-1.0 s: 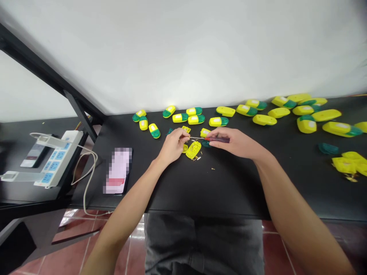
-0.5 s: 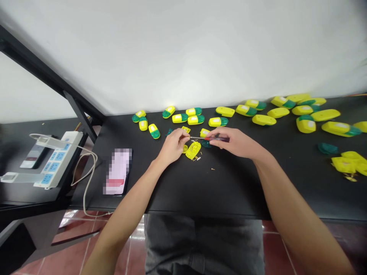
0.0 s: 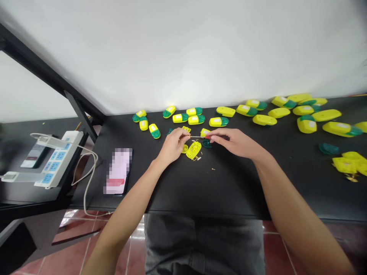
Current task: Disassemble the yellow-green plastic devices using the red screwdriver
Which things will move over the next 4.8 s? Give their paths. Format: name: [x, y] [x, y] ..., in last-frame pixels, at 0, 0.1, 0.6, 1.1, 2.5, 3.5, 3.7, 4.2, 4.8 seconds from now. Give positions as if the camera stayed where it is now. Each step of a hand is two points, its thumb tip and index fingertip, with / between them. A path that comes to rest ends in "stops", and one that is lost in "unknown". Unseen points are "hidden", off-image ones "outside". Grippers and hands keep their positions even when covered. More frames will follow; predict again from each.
red screwdriver: [210, 137] [211, 138] [210, 137] [210, 136] [211, 134] [213, 133] [217, 131] [217, 127] [208, 137]
open yellow casing half: [193, 150] [193, 150] [193, 150] [193, 150] [195, 147] [197, 145] [198, 145] [197, 142] [192, 130]
left hand: [188, 136]/[189, 138] [189, 136]/[189, 138] [189, 136]/[189, 138] [189, 135]/[189, 140] [195, 153]/[196, 146] [195, 144]/[196, 141] [198, 141]/[199, 141] [198, 138]/[202, 131] [192, 132]/[188, 124]
right hand: [211, 139]/[204, 138] [210, 141]/[204, 137] [210, 139]/[204, 137] [211, 138]/[204, 136] [199, 145]/[208, 145] [199, 144]/[215, 141] [201, 141]/[218, 140] [205, 135]/[215, 138] [203, 138]/[201, 142]

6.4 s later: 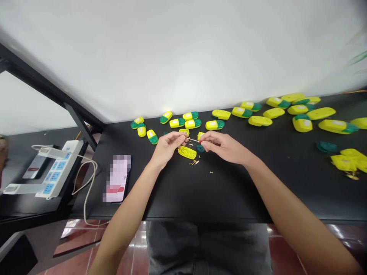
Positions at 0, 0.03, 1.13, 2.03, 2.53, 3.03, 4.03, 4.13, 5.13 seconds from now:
left hand: [188, 137]/[187, 136] [187, 136]/[187, 136] [186, 142]/[188, 140] [183, 140]/[184, 143] [181, 140]/[183, 146] [185, 138]/[184, 142] [183, 135]/[180, 147] [183, 135]/[180, 147] [181, 133]/[180, 144]

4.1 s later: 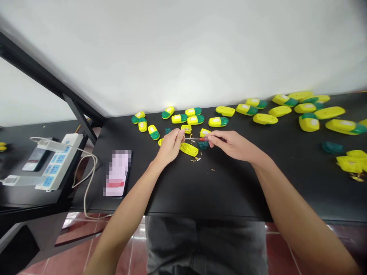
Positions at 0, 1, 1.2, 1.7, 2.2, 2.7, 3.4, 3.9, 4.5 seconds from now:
right hand: [206, 139]/[205, 145] [205, 141]/[203, 142] [205, 141]/[202, 141] [204, 142]/[200, 144] [202, 143]/[200, 144] [203, 141]/[199, 141] [205, 140]/[201, 140] stops

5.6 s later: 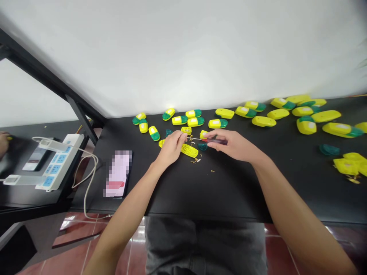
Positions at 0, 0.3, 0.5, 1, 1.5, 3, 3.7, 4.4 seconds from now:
red screwdriver: [208, 141] [208, 141] [208, 140] [209, 140] [208, 140] [215, 131] [203, 146] [199, 151]
open yellow casing half: [189, 150] [189, 150] [189, 150] [189, 150] [189, 150] [190, 151] [182, 154] [182, 154]
left hand: [187, 134]/[185, 144] [187, 134]/[185, 143] [187, 134]/[185, 144] [187, 134]/[186, 144] [187, 134]/[186, 144] [192, 151]/[196, 140] [180, 144]/[190, 138] [180, 143]/[189, 138]
right hand: [207, 144]/[201, 140] [207, 144]/[201, 140] [208, 142]/[201, 141] [207, 145]/[201, 140] [208, 144]/[200, 141] [212, 138]/[211, 135] [198, 162]/[200, 158] [195, 161]/[198, 159]

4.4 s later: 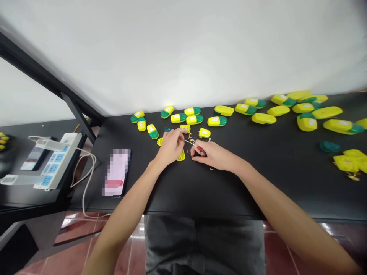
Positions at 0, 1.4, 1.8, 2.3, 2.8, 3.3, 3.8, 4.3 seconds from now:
red screwdriver: [198, 149] [225, 127] [221, 131] [222, 131] [210, 136] [213, 134] [198, 168] [202, 147]
left hand: [178, 141]/[187, 136] [163, 131]/[169, 125] [170, 137]/[175, 130] [173, 138]/[178, 133] [163, 135]/[168, 125] [161, 133]/[162, 123] [158, 133]/[160, 121] [153, 140]/[161, 123]
right hand: [193, 159]/[196, 157] [216, 135]/[224, 134] [213, 137]/[217, 134] [216, 137]/[219, 135] [204, 142]/[204, 140] [207, 139]/[210, 140] [195, 173]/[199, 175] [195, 147]/[195, 155]

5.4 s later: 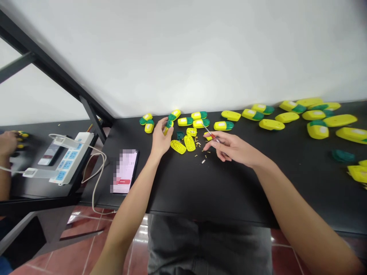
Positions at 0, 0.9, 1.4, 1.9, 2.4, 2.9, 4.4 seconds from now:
red screwdriver: [214, 137] [205, 139] [215, 132] [217, 133] [215, 133] [210, 139] [211, 133]
yellow-green plastic device: [168, 127] [174, 134] [162, 132] [160, 129] stops
yellow-green plastic device: [149, 127] [149, 127] [149, 127] [148, 128] [178, 128] [181, 141] [177, 141]
left hand: [171, 129]/[170, 119] [173, 124]/[181, 124] [168, 130]/[167, 126] [151, 130]/[149, 124] [173, 123]/[176, 114] [181, 130]/[188, 124] [177, 132]/[184, 129]
right hand: [208, 142]/[202, 139] [202, 141]/[198, 143] [212, 133]/[208, 134] [212, 134]/[207, 134] [216, 134]/[207, 136] [208, 141]/[203, 142] [213, 134]/[209, 134]

